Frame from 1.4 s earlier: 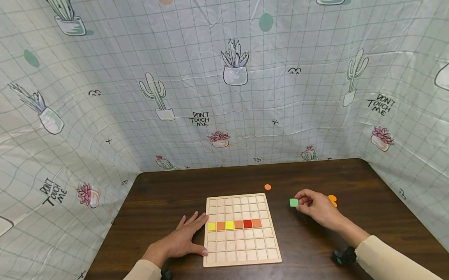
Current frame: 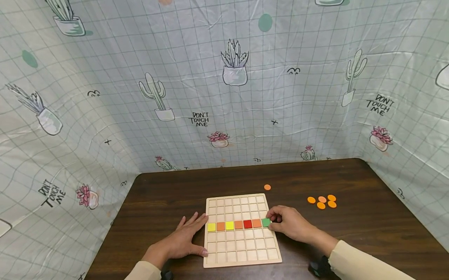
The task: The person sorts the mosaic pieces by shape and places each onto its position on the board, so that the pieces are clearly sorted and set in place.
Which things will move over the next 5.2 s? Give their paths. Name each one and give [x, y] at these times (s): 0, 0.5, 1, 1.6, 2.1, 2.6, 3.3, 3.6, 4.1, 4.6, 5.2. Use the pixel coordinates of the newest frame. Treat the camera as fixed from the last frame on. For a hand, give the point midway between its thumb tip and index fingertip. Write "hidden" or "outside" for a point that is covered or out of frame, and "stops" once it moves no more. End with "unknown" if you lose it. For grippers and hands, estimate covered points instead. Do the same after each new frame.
right hand: [268, 221] [268, 222] [268, 222] [268, 221] [269, 218] [280, 212] [271, 188] stops

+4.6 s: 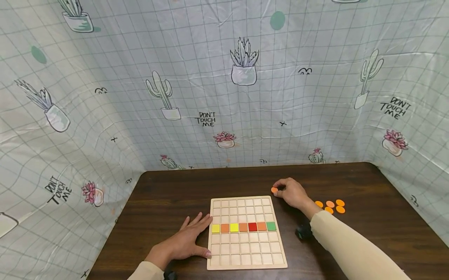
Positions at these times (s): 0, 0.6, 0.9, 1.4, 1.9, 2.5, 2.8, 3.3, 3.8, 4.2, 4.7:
pale orange round tile: [274, 190] [277, 189] [276, 191] [271, 199] [260, 210] [238, 225] [228, 232] [220, 236] [219, 238] stops
right hand: [274, 189] [277, 188] [277, 190] [272, 198] [261, 209] [240, 223] [230, 230] [222, 236] stops

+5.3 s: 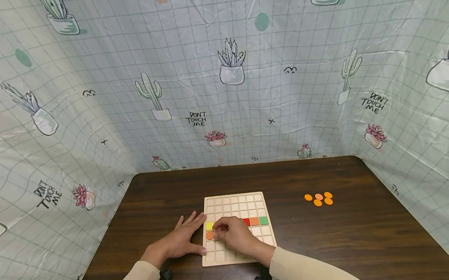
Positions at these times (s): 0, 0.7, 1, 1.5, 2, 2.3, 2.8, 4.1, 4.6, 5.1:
bright orange round tile: [318, 203] [318, 203] [318, 203] [318, 203] [318, 203] [318, 203] [318, 203] [313, 209] [312, 203] [302, 204]
right hand: [215, 231] [228, 217] [244, 208] [278, 195] [304, 194] [313, 198] [317, 201] [311, 207] [311, 202] [301, 202]

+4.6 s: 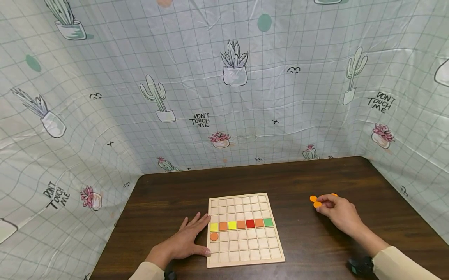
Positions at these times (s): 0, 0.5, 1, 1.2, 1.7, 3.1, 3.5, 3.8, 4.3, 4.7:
bright orange round tile: [317, 205] [307, 205] [291, 205] [286, 205] [279, 207] [246, 215] [232, 226] [227, 232] [224, 236] [223, 236]
right hand: [316, 203] [306, 203] [292, 205] [287, 205] [280, 206] [247, 215] [234, 224] [228, 231] [226, 235] [225, 235]

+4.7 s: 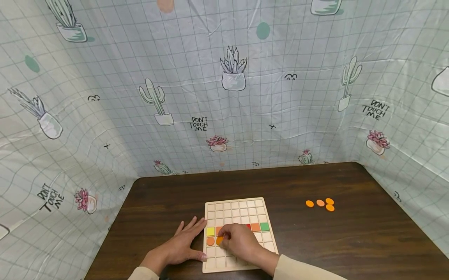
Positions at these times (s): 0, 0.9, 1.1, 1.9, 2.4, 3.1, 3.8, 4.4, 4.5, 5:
right hand: [222, 239] [223, 240] [223, 238] [248, 219] [278, 208] [326, 203] [329, 207] [325, 209] stops

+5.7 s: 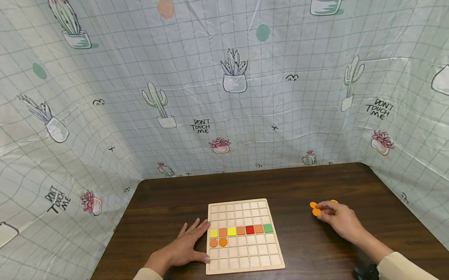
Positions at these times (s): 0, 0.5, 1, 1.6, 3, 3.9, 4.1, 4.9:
bright orange round tile: [316, 212] [306, 215] [293, 218] [284, 222] [252, 225] [234, 239] stops
right hand: [316, 210] [305, 213] [293, 216] [283, 220] [253, 224] [236, 238] stops

